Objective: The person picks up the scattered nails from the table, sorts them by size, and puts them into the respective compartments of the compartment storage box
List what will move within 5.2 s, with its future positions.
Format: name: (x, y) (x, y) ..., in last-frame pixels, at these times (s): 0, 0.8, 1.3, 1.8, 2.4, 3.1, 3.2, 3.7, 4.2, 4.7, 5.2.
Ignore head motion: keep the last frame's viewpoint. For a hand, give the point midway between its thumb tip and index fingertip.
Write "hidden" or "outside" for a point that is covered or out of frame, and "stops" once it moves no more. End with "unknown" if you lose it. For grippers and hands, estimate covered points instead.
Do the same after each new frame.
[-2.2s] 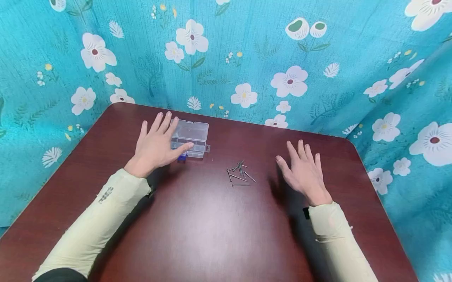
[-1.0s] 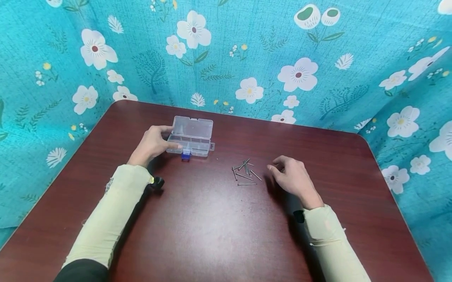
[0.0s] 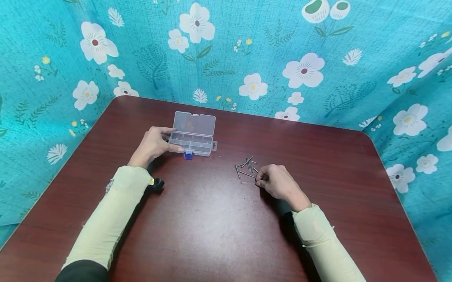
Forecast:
thin metal nail: (249, 183) (252, 174) (245, 161) (229, 152) (211, 143) (197, 137) (196, 138) (198, 138) hidden hidden hidden
right hand: (261, 184) (270, 178) (258, 164) (242, 154) (223, 144) (209, 138) (209, 139) (208, 137) (218, 141) (233, 149) (247, 156)

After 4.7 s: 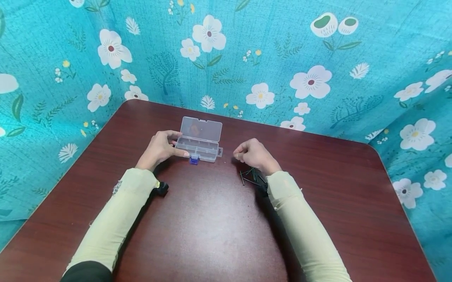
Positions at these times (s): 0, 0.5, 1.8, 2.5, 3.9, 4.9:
thin metal nail: hidden (248, 172) (249, 166) (237, 158) (207, 143) (206, 143)
right hand: (239, 155) (252, 162) (259, 167) (248, 159) (217, 147) (216, 143)

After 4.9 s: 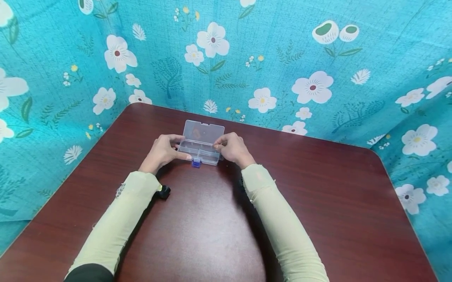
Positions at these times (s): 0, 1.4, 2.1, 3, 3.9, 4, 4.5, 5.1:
thin metal nail: (253, 185) (253, 185) (253, 185) (251, 185) (247, 176) (245, 173) (233, 163) (219, 153)
right hand: (219, 146) (243, 168) (254, 183) (261, 190) (260, 179) (258, 177) (244, 163) (230, 152)

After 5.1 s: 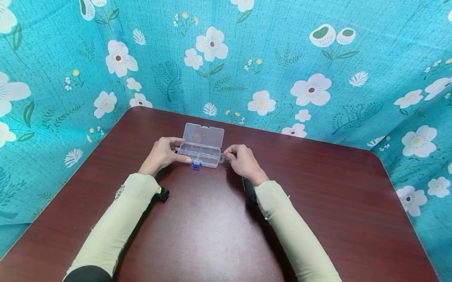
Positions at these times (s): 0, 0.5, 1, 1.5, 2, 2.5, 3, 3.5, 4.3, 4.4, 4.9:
thin metal nail: (218, 155) (211, 149) (209, 148) hidden hidden hidden hidden hidden hidden hidden hidden
thin metal nail: (244, 185) (244, 185) (244, 185) (244, 185) (244, 185) (244, 185) (244, 185) (243, 186) (240, 173) (236, 171) (226, 159)
right hand: (229, 154) (221, 148) (217, 148) (218, 147) (221, 151) (230, 157) (241, 167) (246, 180) (243, 168) (242, 166) (236, 159)

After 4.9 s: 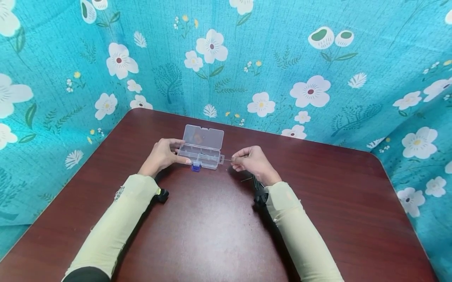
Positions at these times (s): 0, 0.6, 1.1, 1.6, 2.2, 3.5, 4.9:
thin metal nail: (226, 160) (213, 156) (207, 159) (207, 160) hidden hidden hidden
right hand: (236, 160) (221, 157) (215, 157) (215, 158) (224, 162) (255, 175) (261, 171)

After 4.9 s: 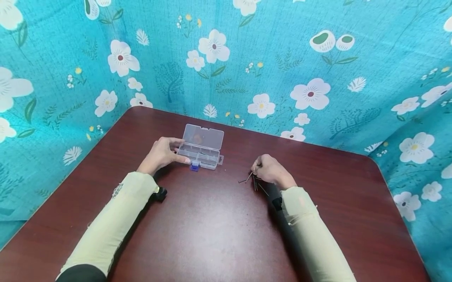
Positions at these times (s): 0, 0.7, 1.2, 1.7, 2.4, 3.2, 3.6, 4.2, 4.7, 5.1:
thin metal nail: (249, 176) (240, 166) (228, 159) (211, 158) (205, 160) hidden hidden hidden hidden hidden
thin metal nail: (243, 180) (243, 180) (243, 180) (243, 180) (243, 180) (243, 180) (243, 180) (241, 172) (228, 163) (220, 161)
right hand: (261, 172) (252, 164) (238, 160) (221, 160) (213, 159) (242, 170) (248, 180) (249, 175) (236, 164) (228, 161)

